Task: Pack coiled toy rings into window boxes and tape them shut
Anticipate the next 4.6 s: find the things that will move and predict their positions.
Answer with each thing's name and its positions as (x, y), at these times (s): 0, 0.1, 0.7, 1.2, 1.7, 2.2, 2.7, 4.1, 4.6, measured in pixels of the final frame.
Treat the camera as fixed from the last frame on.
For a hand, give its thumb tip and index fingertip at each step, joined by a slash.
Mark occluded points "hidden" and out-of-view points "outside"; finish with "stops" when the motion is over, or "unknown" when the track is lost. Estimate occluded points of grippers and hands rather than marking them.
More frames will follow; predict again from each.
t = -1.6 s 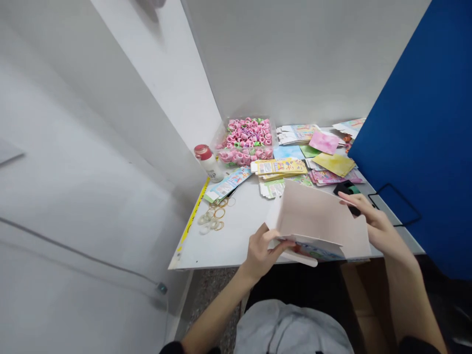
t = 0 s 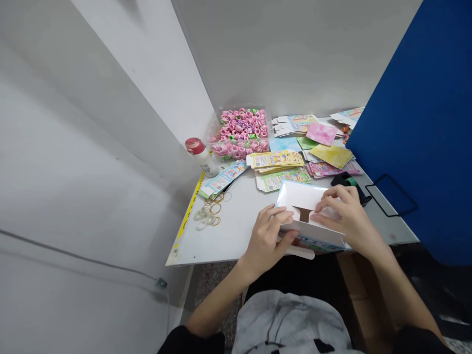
large colorful display carton: (310, 216) (311, 217) (313, 215) (312, 214) (312, 213) (234, 182) (227, 196) (218, 183) (218, 183)
green window box: (283, 179) (283, 179) (283, 179) (283, 179) (283, 179) (283, 179) (283, 179) (320, 154) (293, 166)
left hand: (297, 234)/(297, 216) (296, 229)/(297, 211) (297, 223)/(302, 204) (295, 222)/(298, 214) (299, 241)/(300, 207) (190, 215)/(206, 199) (260, 233)/(264, 232) unknown
right hand: (312, 210)/(315, 211) (316, 209)/(318, 218) (325, 236)/(316, 215) (317, 243)/(310, 223) (324, 241)/(335, 207) (323, 235)/(321, 220) (258, 215)/(259, 190) (320, 167)/(321, 164) (303, 178)/(301, 181)

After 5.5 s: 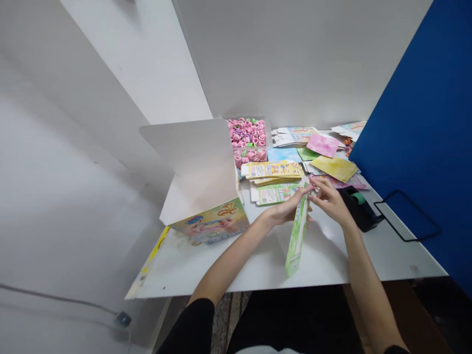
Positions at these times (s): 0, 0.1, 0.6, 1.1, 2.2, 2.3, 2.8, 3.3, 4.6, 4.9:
green window box: (297, 231) (293, 226) (286, 197) (283, 200) (296, 190) (301, 187) (299, 192) stops
left hand: (314, 185)/(318, 204) (312, 183)/(316, 200) (312, 191)/(317, 186) (317, 209)/(314, 184) (306, 190)/(306, 176) (311, 193)/(307, 178) (308, 184)/(294, 151) (305, 183)/(295, 167) (302, 187)/(299, 168) (303, 186)/(299, 169)
right hand: (307, 196)/(305, 180) (306, 198)/(304, 177) (309, 185)/(306, 182) (303, 211)/(309, 218) (314, 167)/(319, 159) (320, 170)/(320, 163) (323, 167)/(322, 149) (321, 159)/(316, 156) (310, 172)/(303, 162) (309, 172)/(307, 166)

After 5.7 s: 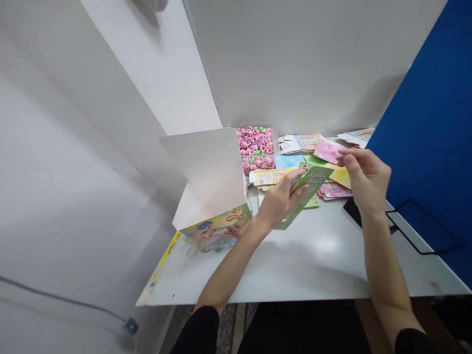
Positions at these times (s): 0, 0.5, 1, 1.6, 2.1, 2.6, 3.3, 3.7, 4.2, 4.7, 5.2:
green window box: (303, 197) (307, 203) (305, 200) (308, 199) (306, 192) (322, 203) (347, 229) stops
green window box: (310, 203) (310, 203) (310, 203) (310, 203) (310, 203) (310, 203) (291, 199) (302, 186) (297, 207) (309, 204) (312, 193)
left hand: (308, 190)/(306, 173) (318, 197)/(315, 178) (313, 193)/(312, 174) (313, 195)/(317, 176) (304, 190)/(299, 175) (303, 182)/(298, 175) (293, 206)/(296, 202) (292, 181)/(296, 188) (296, 176)/(319, 186) (327, 216)/(324, 188) (313, 207)/(310, 182)
right hand: (343, 158)/(334, 155) (327, 175)/(326, 177) (323, 179)/(318, 185) (325, 179)/(328, 174) (319, 170)/(319, 168) (322, 176)/(317, 168) (331, 203)/(331, 201) (320, 172)/(321, 162) (309, 171)/(312, 163) (326, 208)/(328, 204) (316, 195)/(331, 206)

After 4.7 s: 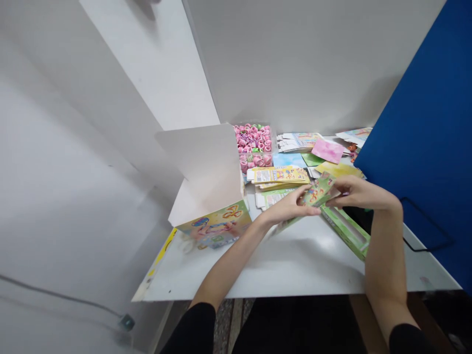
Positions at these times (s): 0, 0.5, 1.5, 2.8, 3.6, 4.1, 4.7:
green window box: (305, 202) (309, 191) (310, 186) (299, 197) (301, 199) (297, 195) (294, 196)
left hand: (323, 214)/(320, 186) (309, 204)/(306, 180) (310, 192)/(300, 168) (304, 185)/(298, 169) (304, 192)/(301, 171) (304, 182)/(297, 165) (307, 187)/(301, 165)
right hand: (321, 205)/(324, 202) (312, 192)/(327, 204) (319, 182)/(328, 184) (313, 172)/(312, 150) (314, 179)/(309, 171) (325, 158)/(313, 160) (313, 171)/(307, 167)

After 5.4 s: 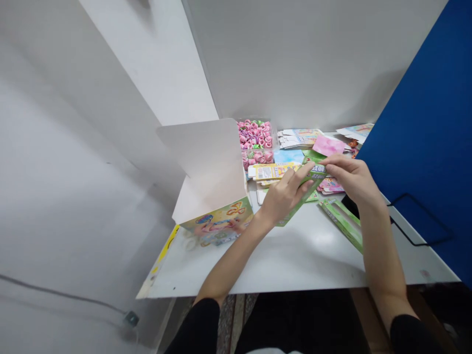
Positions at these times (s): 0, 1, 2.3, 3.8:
green window box: (303, 192) (305, 184) (351, 216) (351, 216)
green window box: (264, 196) (264, 196) (297, 181) (360, 168)
left hand: (311, 185)/(314, 164) (306, 183)/(302, 166) (290, 174)/(292, 177) (293, 201)/(295, 194)
right hand: (323, 166)/(319, 165) (318, 167)/(314, 163) (317, 176)/(315, 159) (375, 150)/(391, 133)

